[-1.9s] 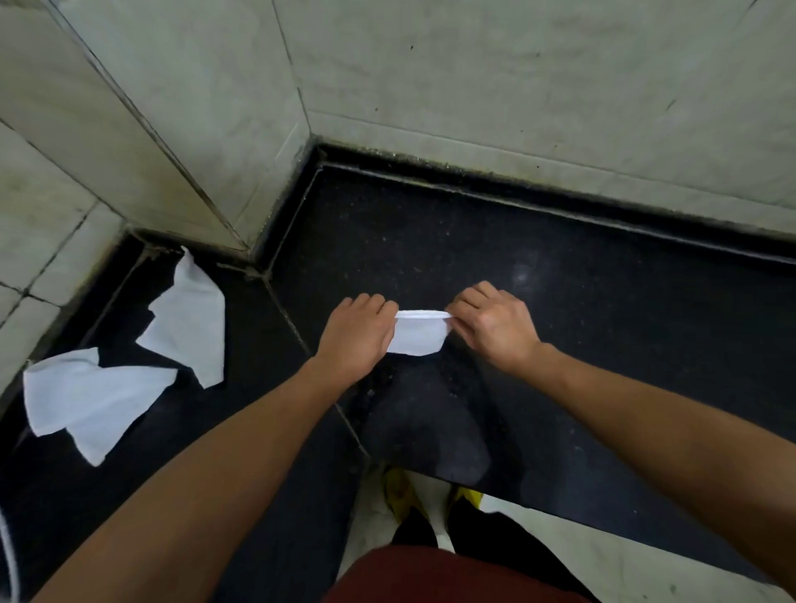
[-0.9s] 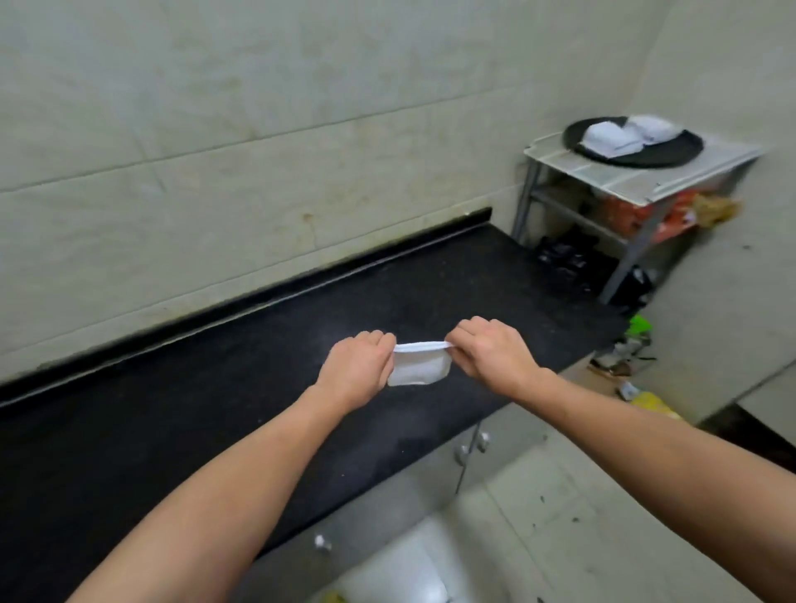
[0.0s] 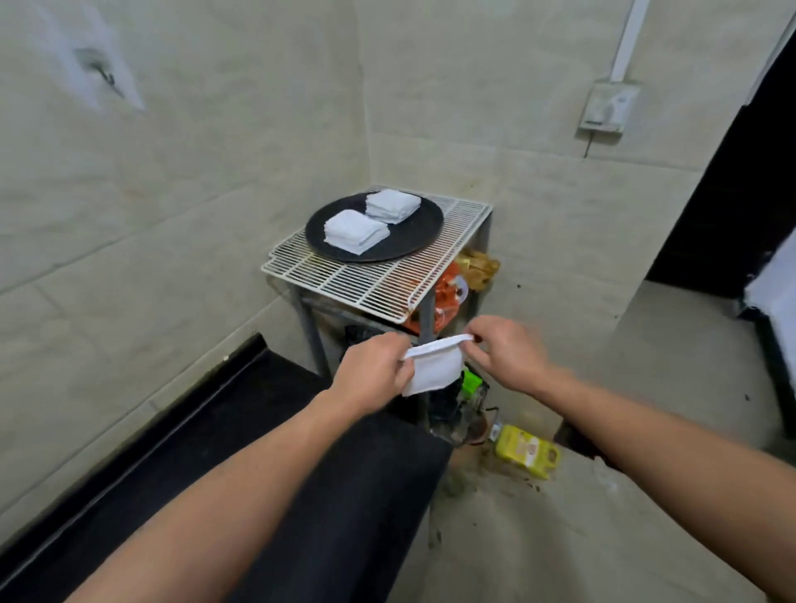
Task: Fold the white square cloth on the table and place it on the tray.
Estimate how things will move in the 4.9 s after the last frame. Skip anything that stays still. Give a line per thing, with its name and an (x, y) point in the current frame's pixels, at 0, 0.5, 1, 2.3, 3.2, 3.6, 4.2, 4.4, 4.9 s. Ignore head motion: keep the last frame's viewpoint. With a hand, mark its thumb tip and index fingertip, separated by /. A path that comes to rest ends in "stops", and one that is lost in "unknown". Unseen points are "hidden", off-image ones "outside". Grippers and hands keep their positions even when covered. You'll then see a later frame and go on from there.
white square cloth: (434, 366) (438, 225) (420, 185) (365, 211) (383, 203) hidden hidden hidden hidden
left hand: (411, 356)/(401, 358) (418, 219)/(416, 222) (382, 181)/(381, 179) (349, 222)/(335, 219) (337, 301)/(327, 308) (329, 567)/(323, 587) unknown
right hand: (464, 344)/(466, 345) (451, 206)/(451, 208) (409, 170)/(408, 174) (362, 213)/(349, 211) (347, 254)/(339, 256) (310, 442)/(287, 451) unknown

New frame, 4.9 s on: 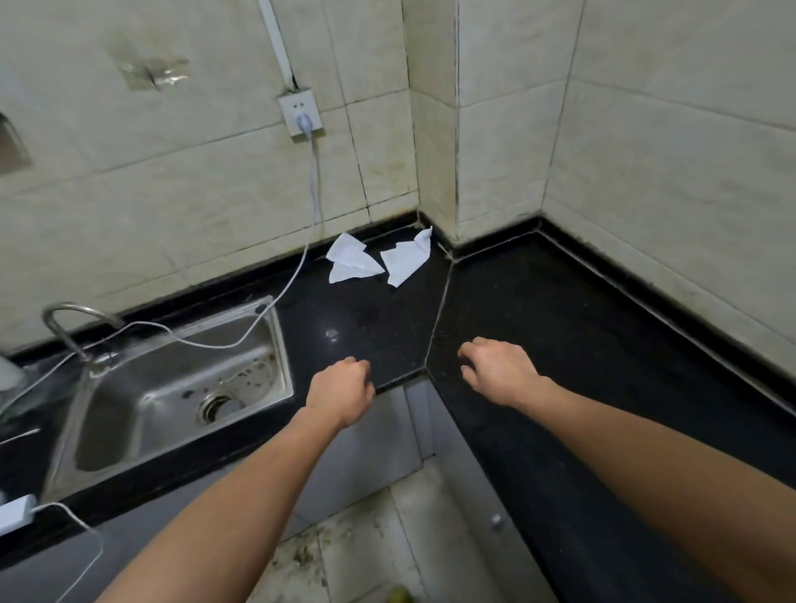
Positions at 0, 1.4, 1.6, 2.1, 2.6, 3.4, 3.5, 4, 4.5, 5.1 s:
white square cloth: (407, 257) (407, 266) (413, 289) (419, 321) (427, 324) (435, 327) (433, 322) (430, 325) (429, 319) (440, 320)
left hand: (369, 378)/(365, 379) (346, 300)/(347, 304) (369, 294)/(371, 294) (383, 324)/(388, 325) (381, 326)/(378, 333) (405, 296)/(411, 293) (405, 302)/(406, 305) (391, 335)/(390, 338) (384, 323)/(393, 320) (407, 283)/(407, 287)
right hand: (461, 362)/(460, 349) (405, 282)/(405, 288) (422, 309)/(420, 307) (433, 324)/(444, 312) (461, 308)/(461, 319) (475, 303)/(481, 309) (464, 307)/(469, 310) (437, 348)/(443, 352) (453, 343)/(450, 341) (475, 299)/(478, 300)

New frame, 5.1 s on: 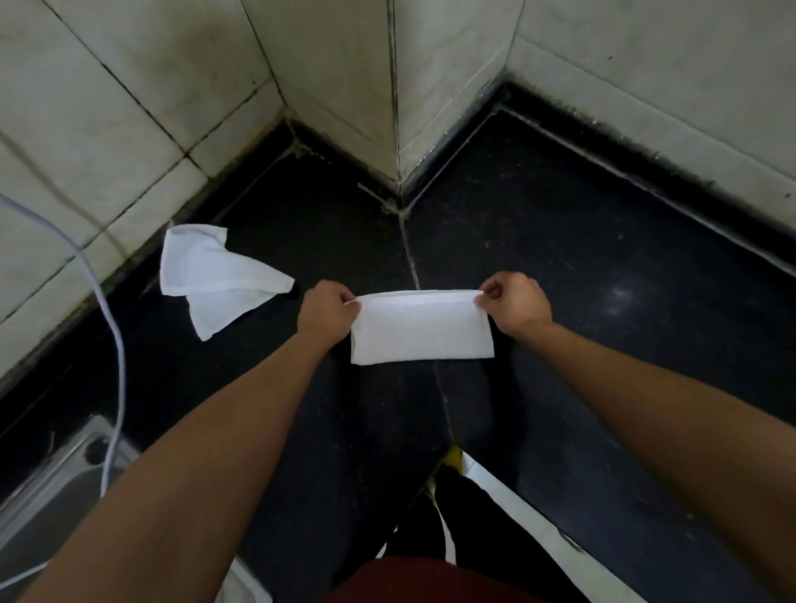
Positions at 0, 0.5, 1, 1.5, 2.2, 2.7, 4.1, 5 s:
white square cloth: (420, 327) (421, 323) (421, 325) (430, 329) (389, 336) stops
left hand: (353, 301)/(353, 304) (355, 297)/(346, 295) (363, 343)/(361, 335) (387, 356)/(390, 321) (302, 362)/(300, 344) (321, 346)/(323, 334) (369, 317)/(353, 309) (360, 333)/(349, 308)
right hand: (480, 295)/(482, 291) (479, 292)/(484, 288) (487, 321)/(493, 317) (486, 319)/(494, 319) (369, 325)/(379, 320) (389, 300)/(387, 302) (411, 316)/(414, 303) (417, 323)/(411, 294)

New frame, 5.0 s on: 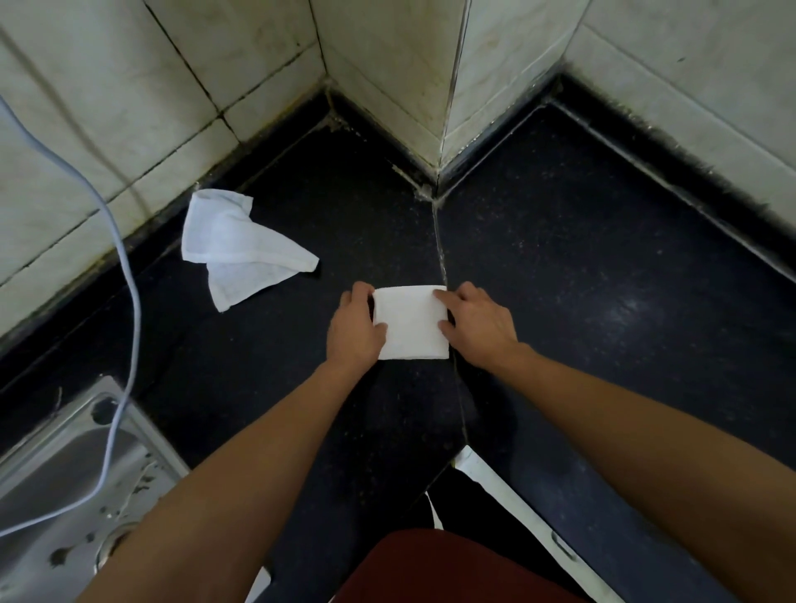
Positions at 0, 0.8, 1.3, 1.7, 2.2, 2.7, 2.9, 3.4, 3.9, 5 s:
white square cloth: (410, 322) (416, 322) (453, 327) (593, 461) outside outside hidden hidden hidden hidden
left hand: (383, 321)/(374, 294) (388, 308)/(396, 276) (429, 316)/(425, 314) (550, 392)/(547, 395) outside outside unknown
right hand: (442, 318)/(439, 287) (435, 302)/(439, 292) (478, 318)/(481, 309) (618, 428)/(634, 443) outside outside unknown

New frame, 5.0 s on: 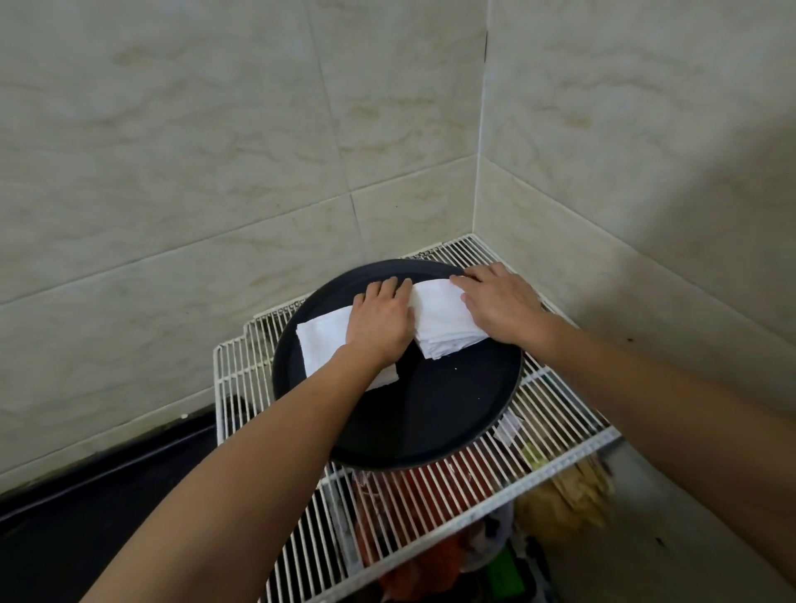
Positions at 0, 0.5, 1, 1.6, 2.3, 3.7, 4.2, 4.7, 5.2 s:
white square cloth: (444, 312) (438, 333) hidden hidden hidden hidden hidden hidden hidden
left hand: (407, 306)/(405, 276) (147, 420)/(145, 413) outside unknown
right hand: (466, 291)/(454, 270) (244, 343)/(248, 330) outside unknown

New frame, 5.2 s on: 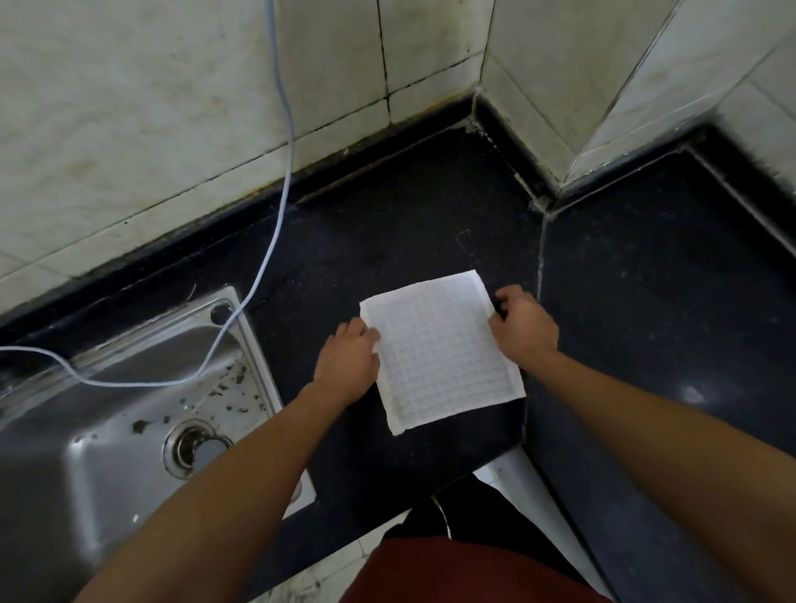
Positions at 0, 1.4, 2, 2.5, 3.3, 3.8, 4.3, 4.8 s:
white square cloth: (440, 351) (432, 360) (428, 344) (425, 332) (421, 332) (423, 335) (398, 338) (385, 342)
left hand: (375, 348)/(377, 329) (391, 432)/(399, 421) (366, 342)/(365, 339) (360, 312)/(360, 313) (376, 366)/(372, 359) (377, 366)/(372, 335) (346, 357)/(344, 334) (305, 383)/(303, 366)
right hand: (497, 313)/(499, 295) (510, 399)/(509, 396) (489, 317)/(493, 320) (473, 297)/(483, 306) (485, 334)/(489, 338) (469, 320)/(485, 316) (420, 319)/(434, 308) (357, 352)/(367, 338)

